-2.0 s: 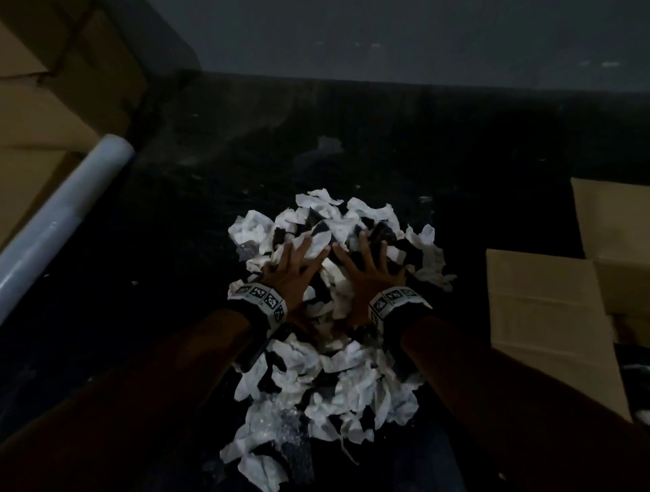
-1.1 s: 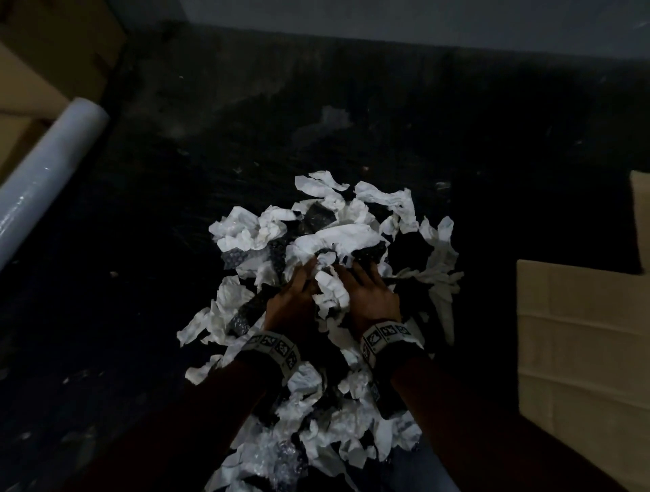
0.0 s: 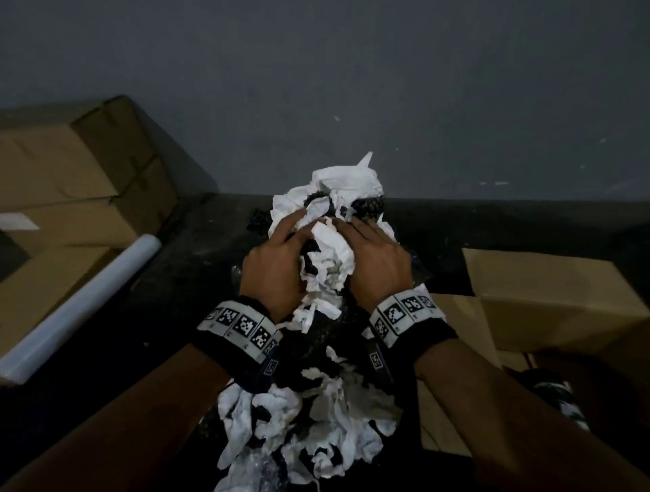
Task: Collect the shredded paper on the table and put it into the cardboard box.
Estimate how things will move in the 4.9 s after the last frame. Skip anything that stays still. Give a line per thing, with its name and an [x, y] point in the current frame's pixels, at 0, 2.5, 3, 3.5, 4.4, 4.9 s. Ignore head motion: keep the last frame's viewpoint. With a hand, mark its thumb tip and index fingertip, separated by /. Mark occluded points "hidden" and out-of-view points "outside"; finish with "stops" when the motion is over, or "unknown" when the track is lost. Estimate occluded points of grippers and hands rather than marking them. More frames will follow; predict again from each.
bunch of white and black shredded paper: [327, 243] [589, 392] [545, 387] [561, 388] stops
left hand: [319, 271]/[319, 224] [605, 424]/[571, 334] [518, 418]/[536, 347] [551, 404]/[540, 345] [362, 355]/[349, 313] [278, 336]/[264, 309]
right hand: [340, 261]/[337, 221] [616, 413]/[575, 335] [576, 390]/[576, 354] [602, 405]/[575, 356] [388, 335]/[387, 300] [310, 341]/[324, 306]

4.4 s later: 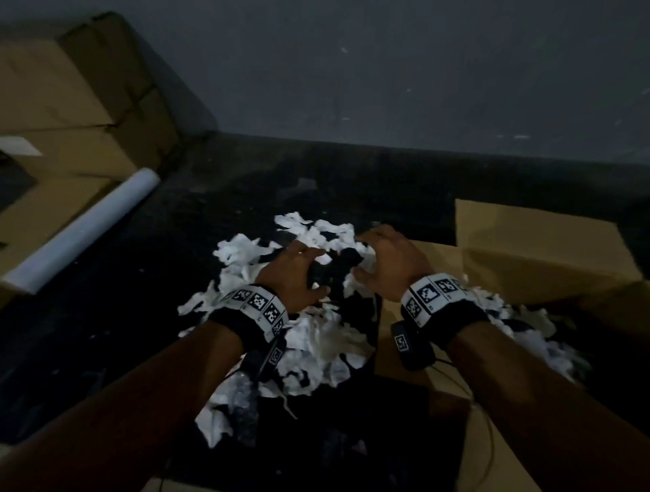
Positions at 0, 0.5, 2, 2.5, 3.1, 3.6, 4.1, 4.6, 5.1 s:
bunch of white and black shredded paper: [300, 320] [300, 320] [287, 275] [273, 300] [271, 304] [248, 316] [259, 314] [253, 306] [265, 266]
left hand: [327, 289]/[321, 251] [258, 271]/[248, 246] [301, 231]/[305, 213] [287, 265]/[293, 265] [279, 278]/[277, 261] [211, 413]/[227, 328] [244, 386]/[255, 331] [243, 353]/[250, 319] [258, 292]/[262, 257]
right hand: [352, 272]/[358, 240] [286, 277]/[305, 246] [305, 236]/[323, 219] [283, 276]/[286, 266] [290, 283]/[317, 269] [262, 381]/[297, 312] [260, 377]/[277, 326] [278, 348]/[279, 315] [287, 290]/[294, 249]

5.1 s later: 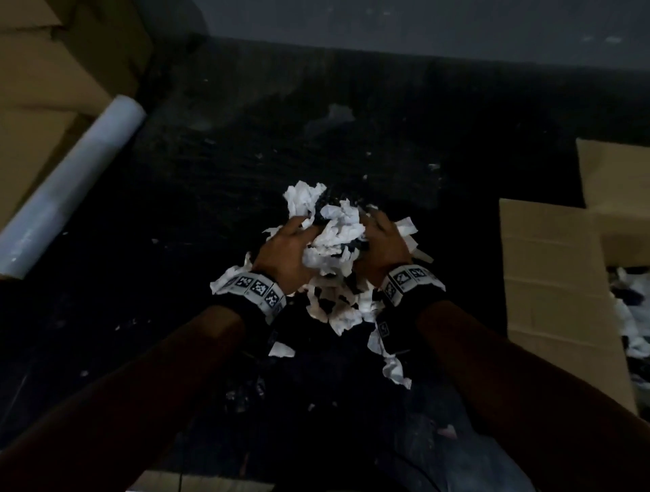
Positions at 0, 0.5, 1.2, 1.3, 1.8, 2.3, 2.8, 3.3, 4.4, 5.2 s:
bunch of white and black shredded paper: [333, 241] [324, 263] [331, 262] [330, 262] [330, 267] [330, 264] [332, 269] [337, 267] [533, 171] outside
left hand: [323, 272]/[320, 226] [316, 311]/[305, 218] [327, 303]/[321, 213] [328, 298]/[322, 211] [331, 295]/[324, 232] [330, 300]/[327, 235] [332, 288]/[324, 240] [338, 278]/[334, 248] [452, 213]/[520, 125] outside
right hand: [356, 267]/[359, 212] [345, 288]/[358, 211] [333, 275]/[363, 205] [332, 260]/[366, 202] [321, 279]/[340, 226] [319, 283]/[341, 224] [324, 286]/[338, 236] [329, 271]/[337, 243] [492, 190]/[593, 86] outside

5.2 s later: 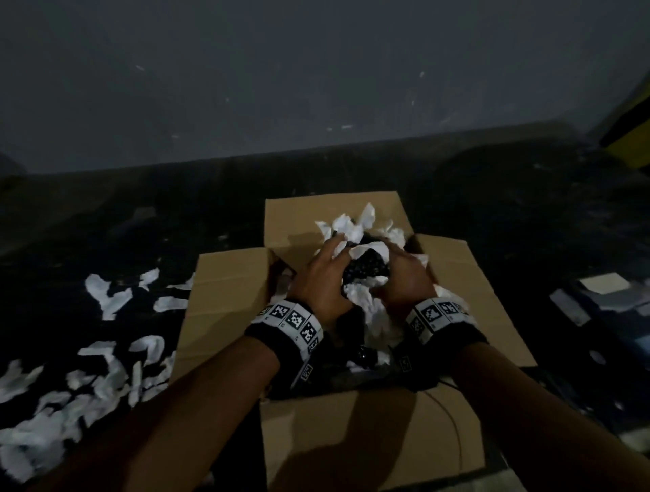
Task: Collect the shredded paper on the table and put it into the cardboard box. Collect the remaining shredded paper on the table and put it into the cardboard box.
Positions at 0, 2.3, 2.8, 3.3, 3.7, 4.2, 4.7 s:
bunch of white and black shredded paper: [366, 269] hidden [354, 315] [355, 312] [329, 307] stops

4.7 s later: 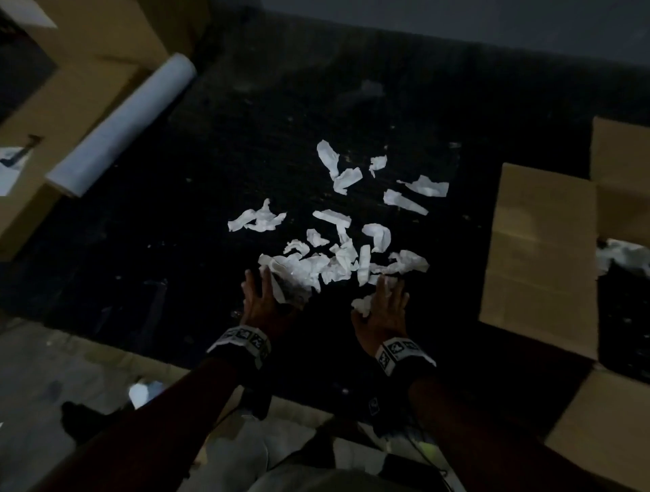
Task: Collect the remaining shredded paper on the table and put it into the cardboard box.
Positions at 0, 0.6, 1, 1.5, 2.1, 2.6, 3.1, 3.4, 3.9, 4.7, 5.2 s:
small bunch of white paper scraps: [330, 259] [325, 247] [325, 245] [324, 256] [320, 257] [319, 253] [312, 261] stops
left hand: [308, 307]/[268, 265] [274, 241]/[251, 211] [310, 226]/[307, 208] [359, 177]/[365, 149] [345, 201]/[348, 190] [336, 191]/[338, 177] [311, 219]/[316, 198] [288, 281]/[271, 225] [288, 287]/[260, 228] [290, 334]/[299, 264] [293, 309]/[309, 284]
right hand: [352, 310]/[384, 276] [359, 268]/[395, 241] [328, 247]/[340, 228] [390, 186]/[417, 166] [349, 227]/[366, 205] [349, 183]/[360, 164] [341, 223]/[344, 200] [349, 240]/[370, 210] [329, 276]/[348, 228] [314, 351]/[307, 284] [318, 321]/[301, 299]

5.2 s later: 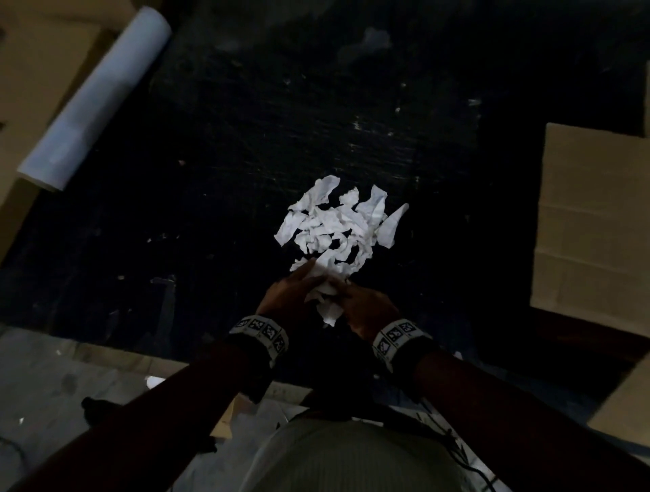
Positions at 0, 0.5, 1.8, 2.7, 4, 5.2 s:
small bunch of white paper scraps: [330, 243] [335, 220] [332, 222] [324, 219] [332, 213] [339, 215]
left hand: [315, 299]/[330, 270] [330, 226]/[334, 196] [326, 252]/[323, 197] [311, 253]/[313, 242] [347, 256]/[330, 192] [321, 230]/[333, 197]
right hand: [344, 309]/[323, 287] [360, 236]/[349, 214] [349, 235]/[337, 200] [341, 243]/[344, 191] [324, 257]/[339, 190] [342, 232]/[337, 197]

